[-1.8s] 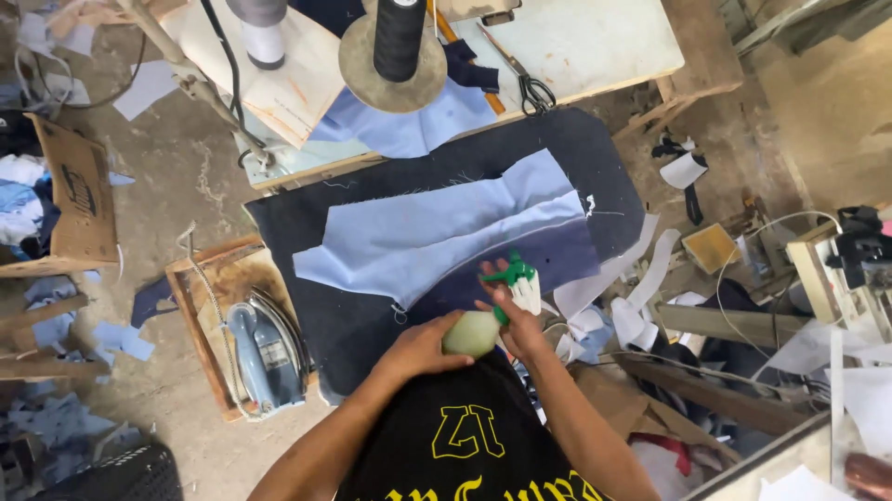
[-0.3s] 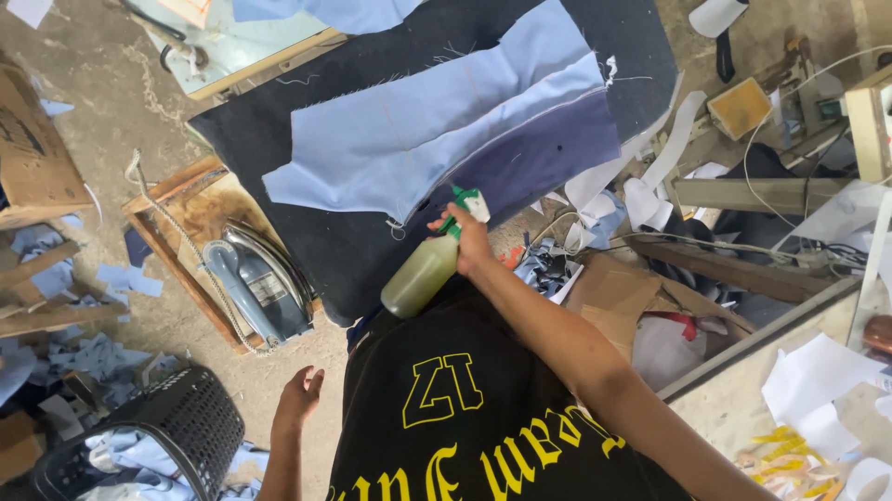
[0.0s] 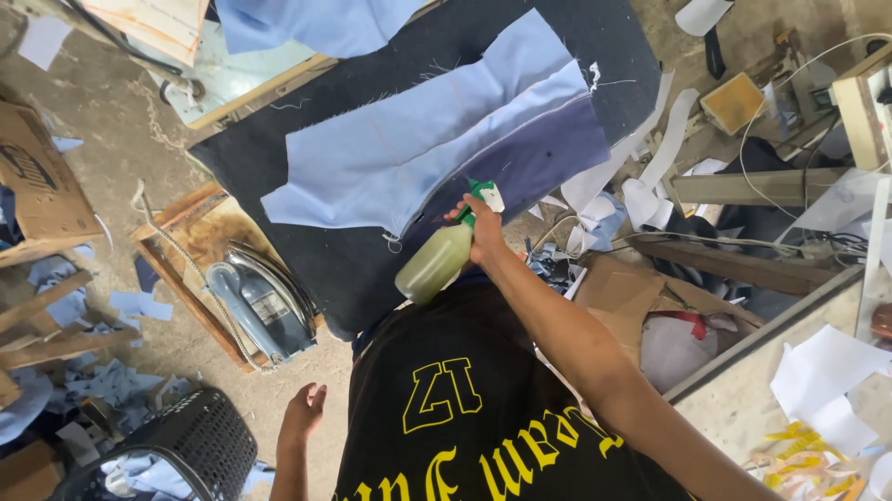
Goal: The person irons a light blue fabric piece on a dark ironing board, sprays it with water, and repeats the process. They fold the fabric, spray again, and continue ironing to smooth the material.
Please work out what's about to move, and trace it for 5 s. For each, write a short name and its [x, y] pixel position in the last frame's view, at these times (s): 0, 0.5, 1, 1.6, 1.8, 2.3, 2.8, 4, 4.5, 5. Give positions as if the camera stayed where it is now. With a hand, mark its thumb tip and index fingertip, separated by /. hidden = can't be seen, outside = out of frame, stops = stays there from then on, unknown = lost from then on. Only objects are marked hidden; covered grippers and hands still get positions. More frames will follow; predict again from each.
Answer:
spray bottle with green trigger: [442, 256] [470, 226] [515, 199] [547, 173] [542, 183] [516, 204] [516, 197] [536, 151] [498, 196] [494, 189]
left hand: [326, 386]/[315, 383] [330, 375]/[319, 373] [351, 349]/[339, 349] [368, 336]/[356, 345] [372, 333]/[357, 344] [370, 328]/[363, 344] [367, 331]/[362, 348] [367, 336]/[359, 344] [356, 349]/[346, 353] [350, 358]/[342, 360]
right hand: [463, 194]/[460, 205] [503, 169]/[498, 177] [557, 139]/[551, 148] [589, 112]/[583, 122] [579, 119]/[575, 128] [543, 144]/[542, 153] [545, 133]/[543, 142] [576, 88]/[572, 96] [525, 128]/[521, 140] [524, 126]/[520, 135]

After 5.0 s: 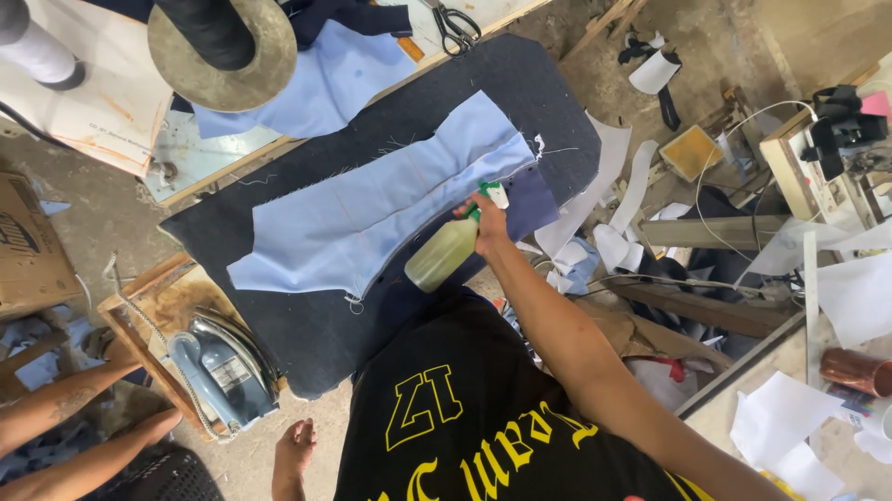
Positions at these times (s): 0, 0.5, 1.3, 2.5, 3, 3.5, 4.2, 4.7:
spray bottle with green trigger: [447, 249] [469, 247] [538, 78] [520, 63] stops
left hand: [311, 417]/[305, 420] [322, 344]/[330, 350] [288, 242]/[284, 244] [290, 245]/[288, 247] [276, 242]/[276, 242] [334, 261]/[300, 254] [373, 277]/[334, 266] [371, 297]/[331, 289]
right hand: [470, 194]/[467, 202] [491, 187]/[486, 191] [518, 58]/[538, 22] [479, 133]/[471, 118] [482, 122]/[479, 112] [489, 198]/[487, 156] [527, 94]/[577, 41] [510, 48]/[521, 39]

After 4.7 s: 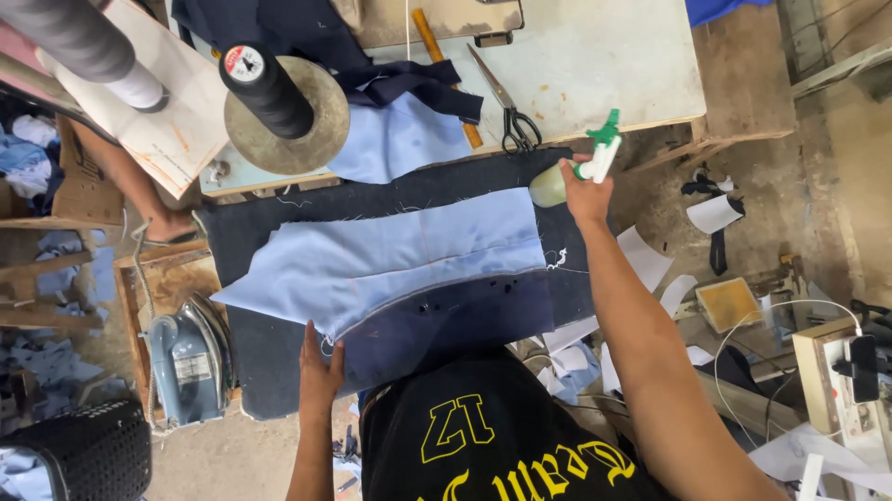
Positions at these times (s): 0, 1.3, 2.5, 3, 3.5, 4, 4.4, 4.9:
spray bottle with green trigger: [562, 180] [358, 378] [333, 370] [328, 372] [363, 352] [376, 347] [383, 347] [400, 338]
left hand: [344, 343]/[311, 321] [320, 417]/[323, 363] [214, 480]/[213, 477] [212, 484]/[212, 481] [211, 484]/[211, 481] [212, 479]/[211, 479] [214, 468]/[213, 467] [235, 463]/[232, 461]
right hand: [560, 163]/[573, 159] [387, 329]/[390, 315] [355, 315]/[355, 325] [346, 318]/[345, 326] [389, 302]/[387, 307] [406, 300]/[400, 311] [414, 300]/[408, 308] [429, 294]/[426, 300]

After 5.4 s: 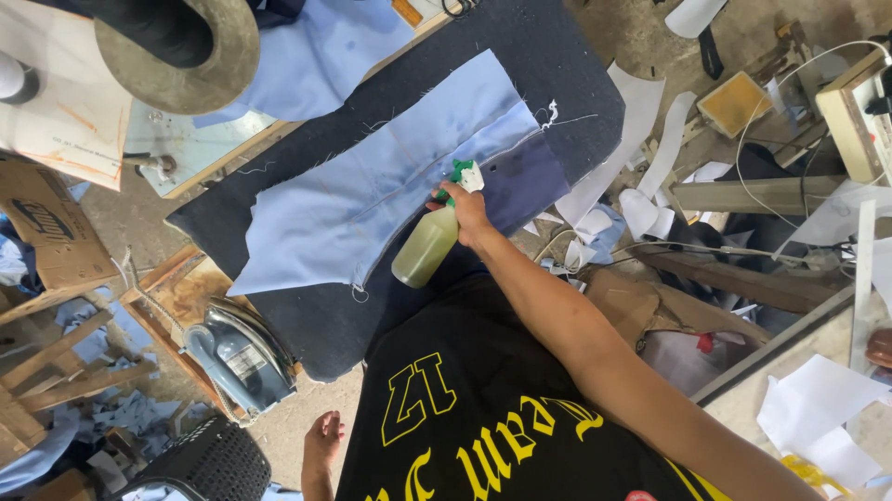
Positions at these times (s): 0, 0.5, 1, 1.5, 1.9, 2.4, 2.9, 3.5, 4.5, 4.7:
spray bottle with green trigger: [431, 241] [456, 216] [468, 202] [479, 197] [495, 188] [422, 295] [382, 347] [368, 367] [405, 313] [423, 291]
left hand: [337, 410]/[334, 411] [344, 401]/[339, 403] [351, 398]/[346, 400] [355, 393]/[351, 396] [360, 393]/[355, 393] [349, 430]/[347, 429] [316, 458]/[316, 457] [308, 461]/[306, 463] [311, 432]/[309, 431] [316, 420]/[315, 419]
right hand: [442, 183]/[442, 191] [468, 161]/[469, 170] [479, 147]/[483, 158] [490, 141]/[490, 148] [512, 129]/[509, 138] [423, 237]/[422, 246] [381, 288]/[382, 295] [359, 308]/[364, 316] [405, 255]/[407, 263] [427, 233]/[428, 241]

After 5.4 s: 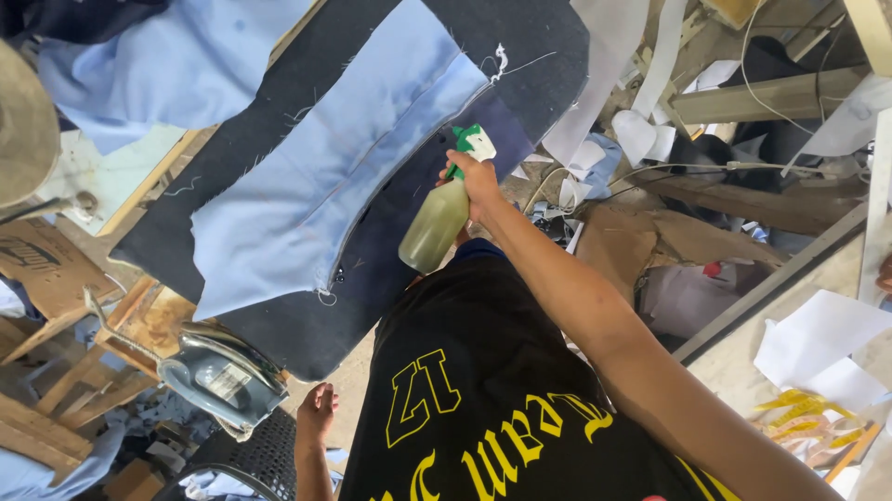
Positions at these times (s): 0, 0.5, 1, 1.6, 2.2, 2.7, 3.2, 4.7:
spray bottle with green trigger: [439, 217] [475, 174] outside outside stops
blue and chrome clothes iron: [223, 376] [223, 376] [223, 376] [223, 376] [233, 362] [229, 363] [310, 335] [362, 227]
left hand: [330, 385]/[329, 384] [349, 363]/[349, 363] [385, 394]/[386, 393] [205, 365]/[170, 386] [198, 342]/[170, 328] [204, 349]/[174, 359] [325, 330]/[297, 309] [396, 216]/[368, 191]
right hand: [447, 150]/[447, 163] [479, 98]/[480, 97] outside outside [522, 236]/[548, 213] [391, 226]/[379, 191] [365, 267]/[314, 238] [431, 170]/[405, 119]

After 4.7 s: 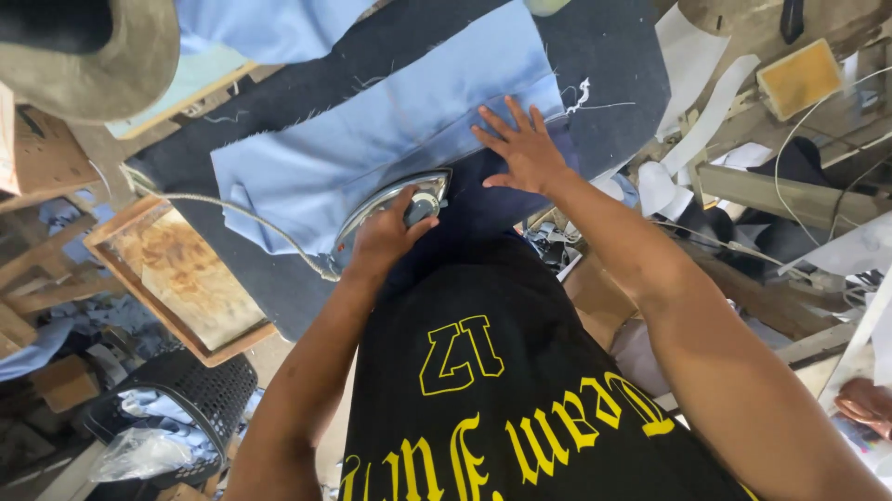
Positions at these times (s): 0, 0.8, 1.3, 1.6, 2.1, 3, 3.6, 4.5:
blue and chrome clothes iron: [393, 216] [459, 171] [489, 155] [511, 139] [488, 161] [406, 220] [483, 163] [493, 151]
left hand: [435, 220]/[413, 185] [501, 179]/[483, 142] [531, 168]/[510, 132] [564, 153]/[542, 119] [526, 173]/[501, 139] [438, 227]/[413, 200] [523, 174]/[499, 144] [541, 159]/[515, 128]
right hand: [480, 184]/[470, 126] [545, 156]/[540, 94] [567, 118]/[564, 97] [596, 127]/[601, 104] [589, 141]/[594, 123] [561, 133]/[577, 108] [559, 127]/[563, 121] [568, 138]/[579, 120]

